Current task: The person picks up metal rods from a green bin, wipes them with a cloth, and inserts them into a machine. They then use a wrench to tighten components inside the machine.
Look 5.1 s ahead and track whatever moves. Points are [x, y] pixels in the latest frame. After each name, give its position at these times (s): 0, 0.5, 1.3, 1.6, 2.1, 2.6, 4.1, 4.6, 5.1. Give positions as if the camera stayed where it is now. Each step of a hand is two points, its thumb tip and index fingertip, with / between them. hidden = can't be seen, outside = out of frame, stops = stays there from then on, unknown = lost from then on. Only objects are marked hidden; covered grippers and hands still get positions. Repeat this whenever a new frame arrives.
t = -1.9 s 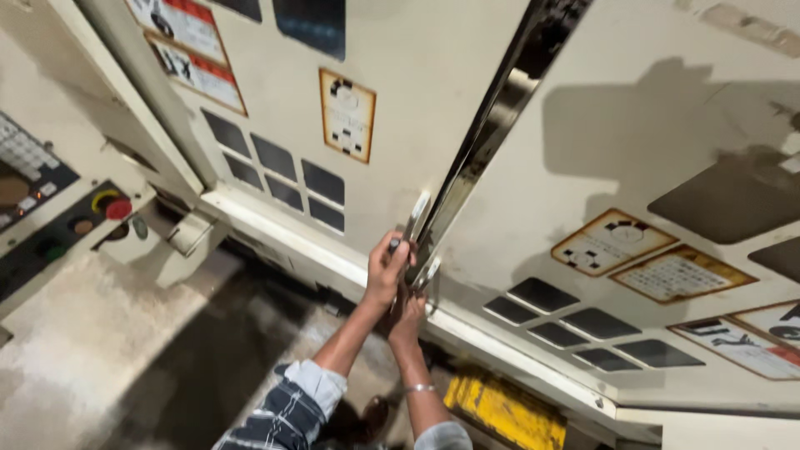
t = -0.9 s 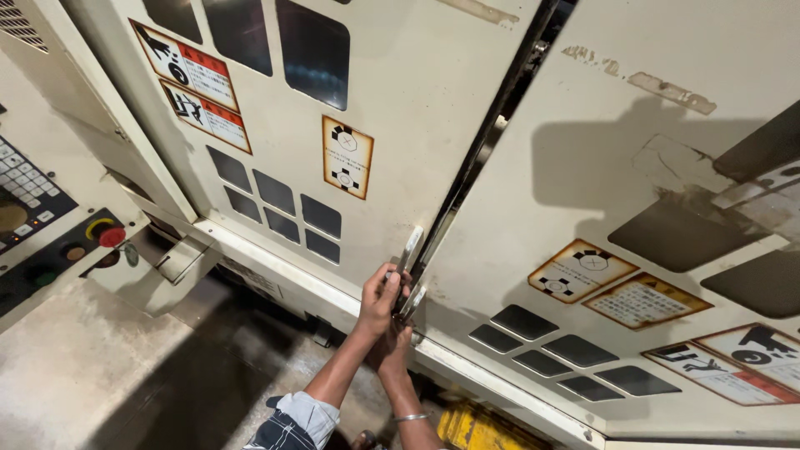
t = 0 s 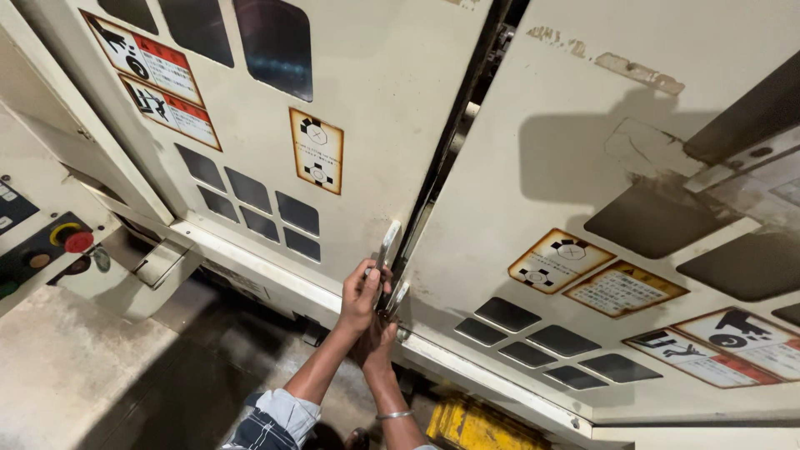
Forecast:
cream sliding machine door with windows: [285, 143] [280, 144] [278, 149] [276, 148] [280, 151] [279, 153] [319, 219] stops
cream sliding machine door with windows: [590, 240] [582, 236] [581, 238] [581, 239] [579, 239] [574, 239] [498, 253] stops
metal rod: [368, 278] [366, 278] [365, 281] [365, 280] [368, 283] [367, 281] [344, 290] [354, 312] [354, 313]
metal rod: hidden hidden hidden hidden hidden hidden [382, 356] [388, 372] [383, 380]
left hand: [377, 271]/[387, 273] [374, 272]/[384, 274] [373, 275]/[384, 277] [374, 275]/[384, 278] [378, 277]/[387, 280] [377, 274]/[386, 279] [322, 254]/[354, 253] [341, 289]/[376, 291] [343, 295]/[375, 300]
right hand: [352, 317]/[355, 311] [346, 321]/[354, 310] [348, 323]/[354, 311] [348, 325]/[354, 314] [348, 326]/[354, 313] [360, 337]/[378, 305] [375, 355]/[384, 317] [384, 365]/[376, 325] [379, 373]/[378, 331]

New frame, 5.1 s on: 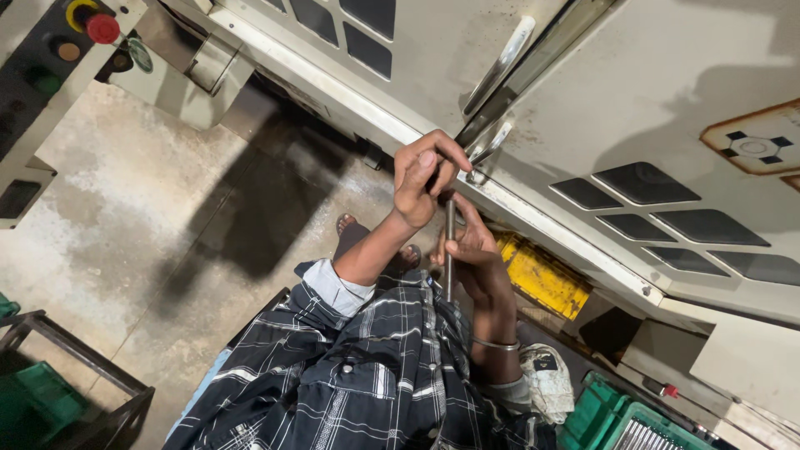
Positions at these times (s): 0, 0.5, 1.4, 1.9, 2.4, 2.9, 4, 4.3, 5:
cream sliding machine door with windows: [419, 31] [419, 31] [411, 16] outside outside outside outside outside outside
cream sliding machine door with windows: [700, 131] [700, 131] [766, 116] outside outside outside outside outside outside
metal rod: [434, 179] [385, 148] [453, 120] [457, 123] [471, 139] [482, 138] [480, 141] [475, 143] [477, 148]
metal rod: [450, 250] [443, 252] [444, 181] hidden hidden hidden hidden hidden hidden
left hand: [425, 155]/[462, 165] [356, 116]/[398, 136] [470, 107]/[481, 112] [473, 112]/[484, 121] [494, 134]/[500, 141] [509, 134]/[519, 135] [502, 136]/[515, 132] [500, 137]/[512, 133] [501, 143]/[515, 137]
right hand: [448, 245]/[449, 194] [437, 249]/[445, 200] [432, 182]/[445, 152] [429, 174]/[440, 158] [436, 170]/[452, 153] [453, 161]/[471, 141] [466, 181]/[488, 153] [468, 186]/[488, 153] [457, 176]/[480, 153]

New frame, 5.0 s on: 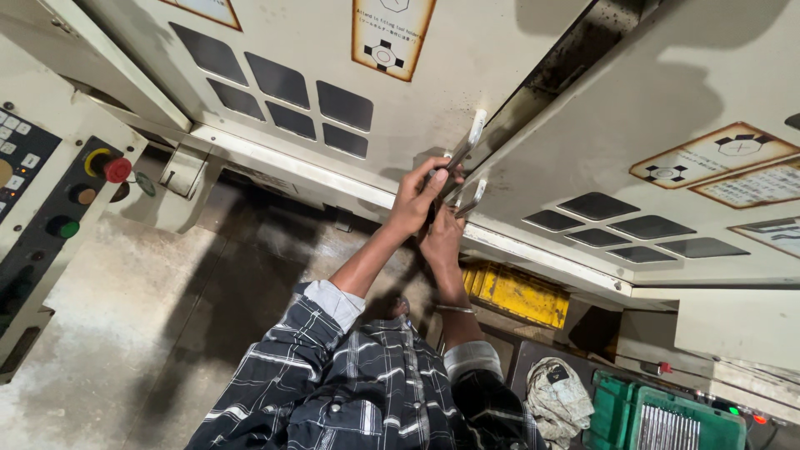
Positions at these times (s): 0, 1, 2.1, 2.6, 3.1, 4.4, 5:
cream sliding machine door with windows: [340, 31] [342, 45] [342, 56] [345, 60] [346, 54] outside outside
cream sliding machine door with windows: [694, 153] [691, 156] [677, 164] [679, 170] [684, 172] [737, 156] [738, 134]
right hand: [422, 214]/[435, 190] [429, 220]/[442, 191] [434, 226]/[441, 197] [433, 224]/[442, 198] [430, 224]/[442, 199] [434, 216]/[444, 187] [431, 214]/[441, 184]

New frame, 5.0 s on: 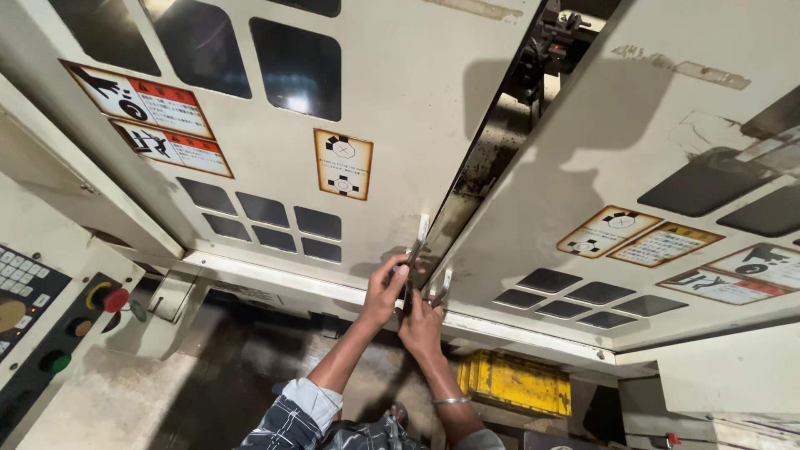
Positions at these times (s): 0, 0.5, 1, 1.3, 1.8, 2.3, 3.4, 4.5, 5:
cream sliding machine door with windows: [300, 150] [288, 169] [142, 175] [78, 196] [50, 232] outside outside outside outside
cream sliding machine door with windows: [631, 219] [634, 241] [721, 310] [705, 326] [693, 365] stops
metal rod: [400, 285] [392, 291] [267, 285] [177, 270] [52, 287] [140, 364] hidden [157, 392] [361, 359]
metal rod: hidden [414, 327] [513, 345] [558, 359] [504, 398] [350, 231] [335, 125] hidden hidden
metal rod: hidden hidden hidden hidden hidden hidden hidden [325, 222] [379, 372]
left hand: [407, 269]/[416, 261] [393, 273]/[403, 284] [255, 261]/[275, 260] [138, 244]/[157, 237] outside/[24, 261] [111, 380]/[140, 349] [128, 412]/[163, 385] [154, 353]/[147, 350] [382, 355]/[376, 342]
right hand: [408, 313]/[412, 284] [412, 317]/[415, 296] [508, 343]/[534, 324] [550, 348]/[586, 328] [505, 386]/[539, 375] [391, 201]/[382, 194] [371, 122]/[387, 109] [348, 229]/[344, 226] [329, 408]/[340, 371]

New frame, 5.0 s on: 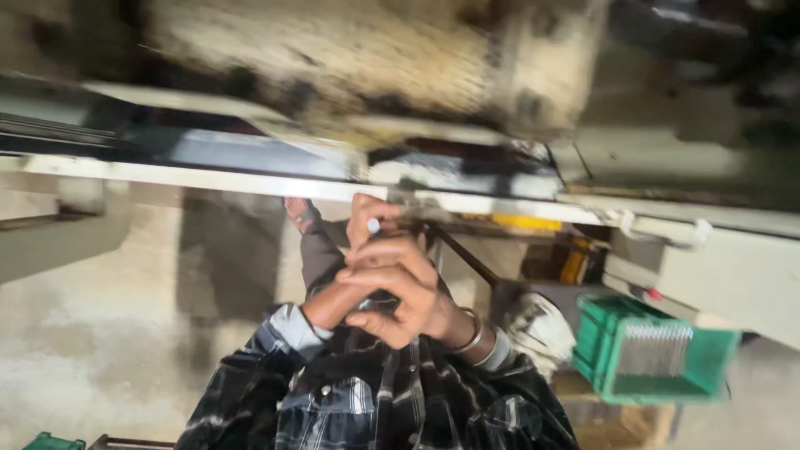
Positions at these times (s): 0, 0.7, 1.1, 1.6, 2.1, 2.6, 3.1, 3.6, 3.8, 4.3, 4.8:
metal rod: [374, 229] [520, 201] [530, 214] outside outside outside outside outside outside outside outside
metal rod: [406, 256] [513, 4] outside [458, 155] hidden hidden hidden hidden hidden hidden hidden
metal rod: hidden outside [555, 7] [471, 154] hidden hidden hidden hidden hidden hidden hidden
left hand: [397, 221]/[387, 206] [513, 26]/[521, 8] outside/[530, 0] [477, 171]/[469, 158] [453, 192]/[446, 185] [468, 170]/[460, 168] [466, 171]/[459, 174] [460, 181]/[459, 173] [462, 183]/[458, 174] [461, 182]/[462, 176] [462, 174]/[459, 161]
right hand: [357, 304]/[360, 264] [515, 202]/[524, 186] [530, 214]/[574, 182] outside [533, 11]/outside [528, 33]/[527, 19] [526, 32]/[529, 17] [550, 69]/[543, 48] [569, 8]/outside [564, 56]/[569, 32] [490, 44]/[497, 22]

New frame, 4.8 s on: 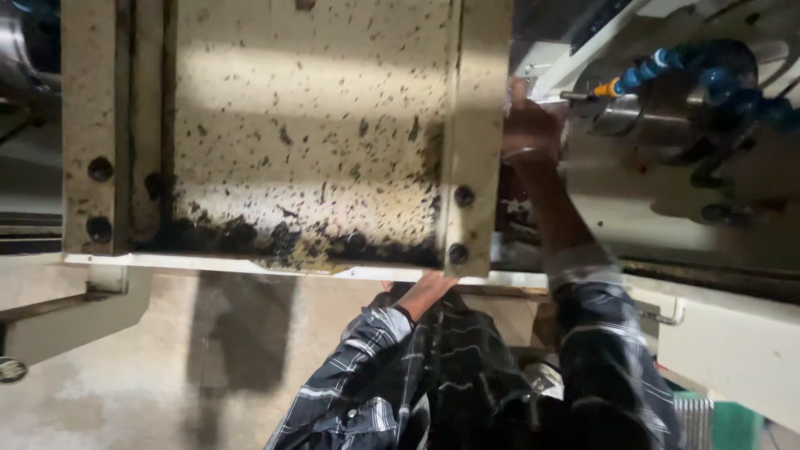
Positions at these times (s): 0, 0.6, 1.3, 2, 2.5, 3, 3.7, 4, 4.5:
cream sliding machine door with windows: hidden hidden [68, 303] [68, 303] [68, 303] [98, 313] [137, 326] [234, 323] [234, 280]
cream sliding machine door with windows: [725, 285] [725, 285] [725, 285] hidden hidden [658, 343] [588, 319] [563, 312] [569, 326]
metal rod: hidden [455, 237] [440, 294] [142, 422] outside [127, 419] [188, 358] [318, 370] [317, 385]
metal rod: hidden [468, 243] [464, 303] hidden hidden hidden [505, 374] [454, 365] [456, 393]
left hand: [467, 250]/[465, 237] [462, 249]/[461, 239] [455, 296]/[450, 293] [141, 422]/[96, 406] [88, 438]/[38, 441] unknown
right hand: [498, 131]/[506, 111] [422, 130]/[426, 110] [482, 318]/[502, 272] [528, 295]/[516, 278] [587, 276]/[576, 258] [653, 342]/[641, 316] [526, 364]/[518, 339] [451, 354]/[444, 348] [439, 388]/[436, 375]

